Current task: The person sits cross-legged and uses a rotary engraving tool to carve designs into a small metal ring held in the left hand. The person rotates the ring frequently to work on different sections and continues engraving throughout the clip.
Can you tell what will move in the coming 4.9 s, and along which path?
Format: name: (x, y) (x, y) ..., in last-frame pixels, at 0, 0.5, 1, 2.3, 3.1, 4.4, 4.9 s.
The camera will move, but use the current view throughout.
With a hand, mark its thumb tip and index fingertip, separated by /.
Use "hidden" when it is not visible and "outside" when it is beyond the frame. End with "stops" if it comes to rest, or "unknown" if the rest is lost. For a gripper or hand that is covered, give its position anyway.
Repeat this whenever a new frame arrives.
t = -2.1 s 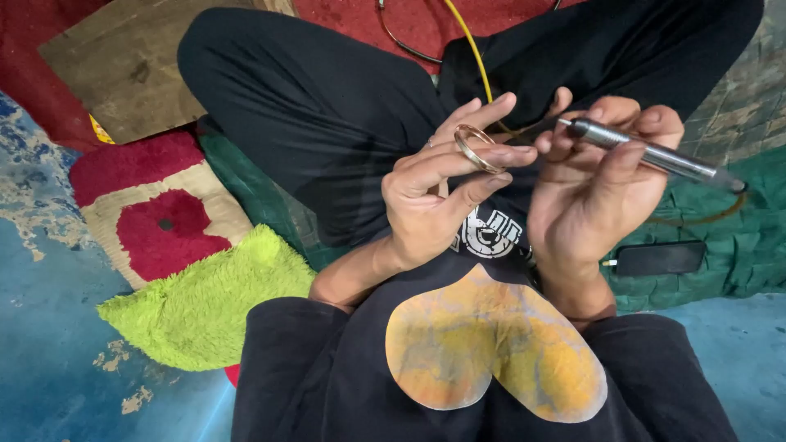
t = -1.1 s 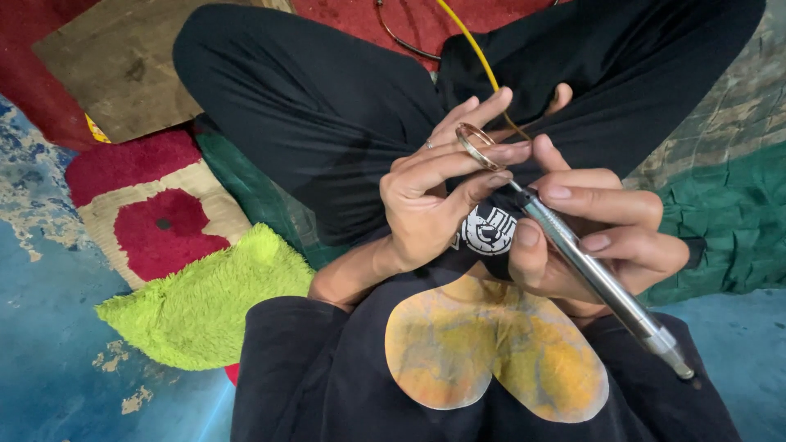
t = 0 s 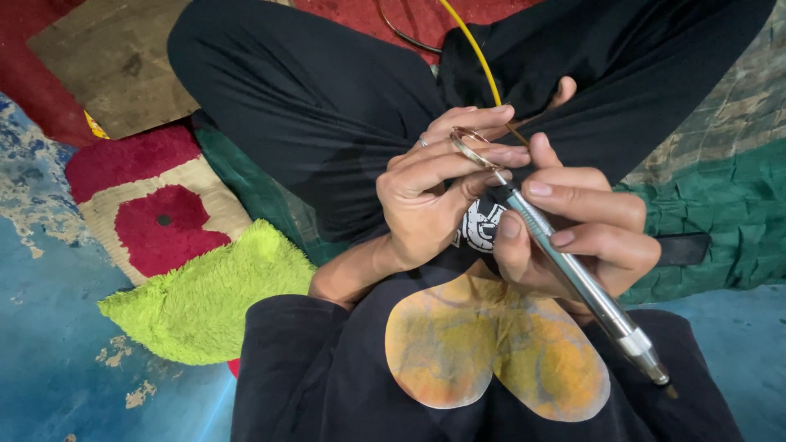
silver rotary engraving tool: (581, 277) (623, 261) (659, 232) (592, 261) (604, 259) (582, 251) (586, 254)
copper-gold metal ring: (475, 149) (482, 140) (487, 128) (489, 125) (485, 125) stops
left hand: (506, 173)/(514, 160) (506, 173)/(517, 147) (494, 159)/(508, 116) (489, 155)/(503, 118) (502, 163)/(513, 123) (490, 154)/(502, 115) (506, 161)/(519, 132)
right hand: (512, 222)/(569, 236) (545, 213)/(615, 220) (592, 187)/(648, 196) (522, 211)/(589, 222) (538, 211)/(605, 223) (515, 200)/(577, 212) (523, 205)/(580, 216)

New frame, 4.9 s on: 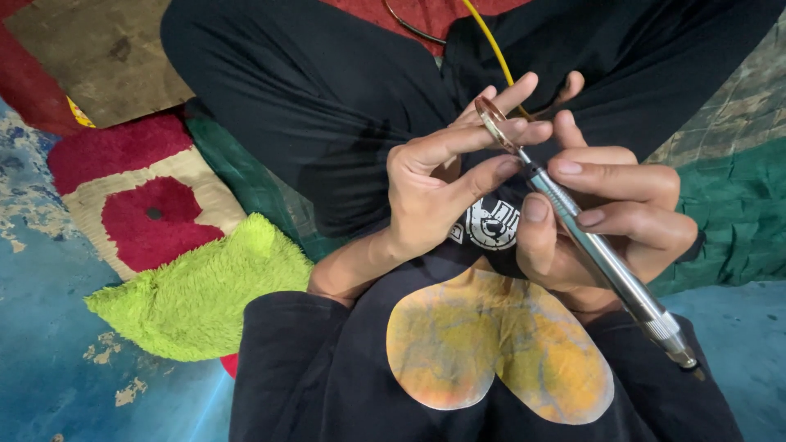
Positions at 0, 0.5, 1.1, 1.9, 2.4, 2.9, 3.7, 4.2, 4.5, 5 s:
silver rotary engraving tool: (605, 258) (588, 262) (579, 263) (568, 266) (566, 265) (565, 265) (560, 266) stops
copper-gold metal ring: (496, 124) (493, 122) (486, 125) (471, 137) stops
left hand: (520, 159)/(535, 130) (517, 158)/(527, 133) (511, 161)/(521, 147) (511, 164)/(510, 153) stops
right hand: (540, 206)/(600, 218) (521, 205)/(578, 220) (515, 212)/(566, 223) (506, 218)/(556, 229) (505, 216)/(550, 229) (504, 214)/(547, 232) (500, 213)/(534, 235) (500, 212)/(534, 236) (496, 217)/(529, 240) (498, 216)/(530, 241)

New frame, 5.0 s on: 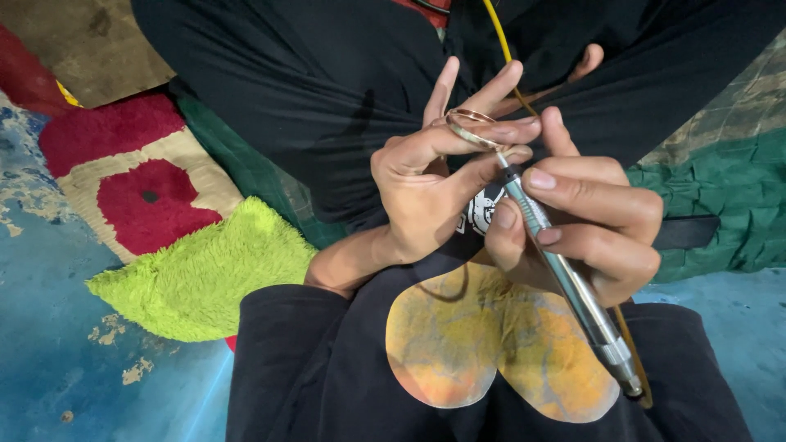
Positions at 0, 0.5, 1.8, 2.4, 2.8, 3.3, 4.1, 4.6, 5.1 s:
silver rotary engraving tool: (569, 273) (571, 271) (584, 264) (581, 265) (583, 264) (583, 262) stops
copper-gold metal ring: (476, 129) (477, 130) (495, 109) (496, 107) (497, 107) (493, 107) (481, 110) (485, 110) (490, 108)
left hand: (518, 156)/(518, 148) (518, 158)/(520, 151) (515, 155)/(526, 141) (512, 152)/(526, 133) (511, 150)/(524, 138) (516, 147)/(528, 129) (515, 147)/(520, 135) (515, 147)/(523, 132) (518, 148)/(524, 128)
right hand: (505, 213)/(541, 240) (508, 212)/(544, 240) (520, 207)/(561, 232) (519, 208)/(553, 237) (519, 209)/(559, 238) (518, 206)/(555, 236) stops

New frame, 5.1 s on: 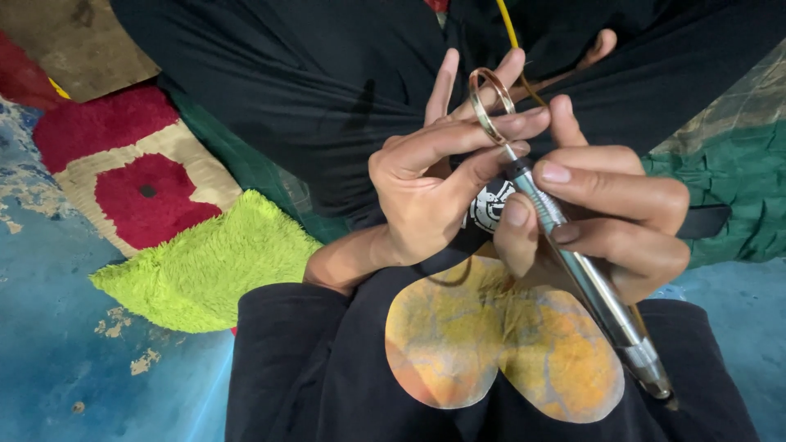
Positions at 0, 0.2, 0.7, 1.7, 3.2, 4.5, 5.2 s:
silver rotary engraving tool: (587, 270) (588, 271) (588, 272) (665, 179) (757, 216) (599, 341) (591, 336)
copper-gold metal ring: (493, 106) (494, 105) (496, 106) (547, 185) (530, 175) (512, 141) (508, 139)
left hand: (522, 150)/(529, 128) (523, 151)/(530, 130) (525, 154)/(532, 132) (513, 182)/(550, 173) (547, 223)/(537, 185) (519, 200)/(519, 184) (512, 194)/(517, 182)
right hand: (520, 211)/(557, 243) (521, 211)/(558, 245) (522, 211)/(554, 245) (594, 127)/(666, 133) (678, 183)/(755, 180) (527, 269)/(611, 294) (522, 264)/(607, 293)

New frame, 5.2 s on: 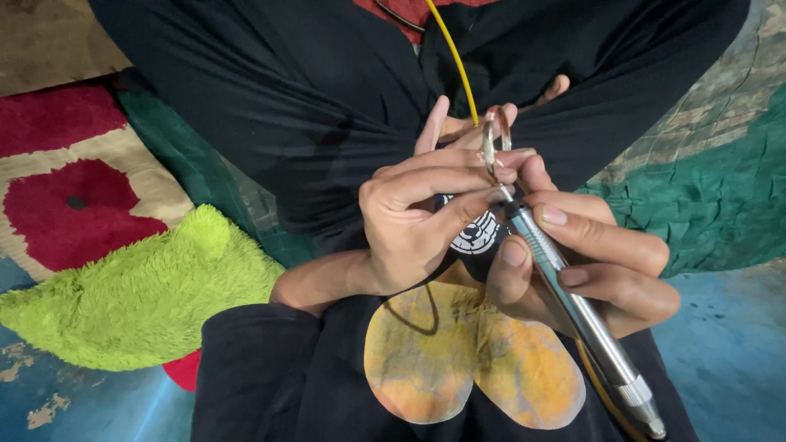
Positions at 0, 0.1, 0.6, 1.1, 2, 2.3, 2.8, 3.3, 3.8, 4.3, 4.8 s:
silver rotary engraving tool: (581, 311) (578, 311) (578, 307) (578, 305) (574, 297) (569, 297) (566, 295) (562, 296) (555, 296) (552, 291) (561, 284)
copper-gold metal ring: (496, 145) (497, 145) (496, 143) (488, 145) (484, 143) (483, 143) (476, 145) (467, 152) (463, 153) (461, 151) (476, 140)
left hand: (499, 194)/(503, 184) (497, 192)/(507, 182) (499, 193)/(507, 184) (501, 195)/(508, 182) (500, 193)/(507, 181) (495, 192)/(507, 181) (494, 193)/(501, 183) (498, 188)/(500, 184) (500, 182)/(496, 168) (492, 182)/(493, 165) (494, 186)/(496, 175)
right hand: (521, 249)/(589, 275) (517, 247)/(585, 276) (518, 241)/(578, 273) (512, 239)/(574, 273) (511, 233)/(571, 263) (503, 233)/(569, 261) (503, 234)/(565, 260) (502, 237)/(562, 263) (498, 235)/(559, 263) (496, 230)/(557, 255) (504, 225)/(563, 245)

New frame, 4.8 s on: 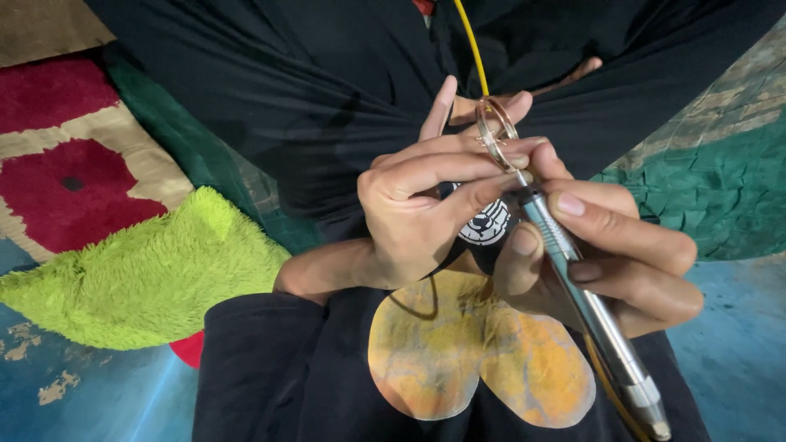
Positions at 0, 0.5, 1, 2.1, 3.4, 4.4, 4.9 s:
silver rotary engraving tool: (592, 303) (591, 303) (595, 298) (583, 292) (716, 113) (643, 157) (662, 143)
copper-gold metal ring: (497, 133) (516, 124) (520, 121) (490, 130) hidden hidden hidden
left hand: (516, 185)/(519, 172) (509, 179)/(510, 166) (513, 174)/(513, 164) (511, 170)/(510, 168) outside outside outside
right hand: (530, 236)/(593, 256) (527, 233)/(594, 265) (531, 233)/(593, 254) (518, 225)/(575, 250) (696, 57)/(717, 86) (643, 110)/(650, 131) (656, 95)/(671, 109)

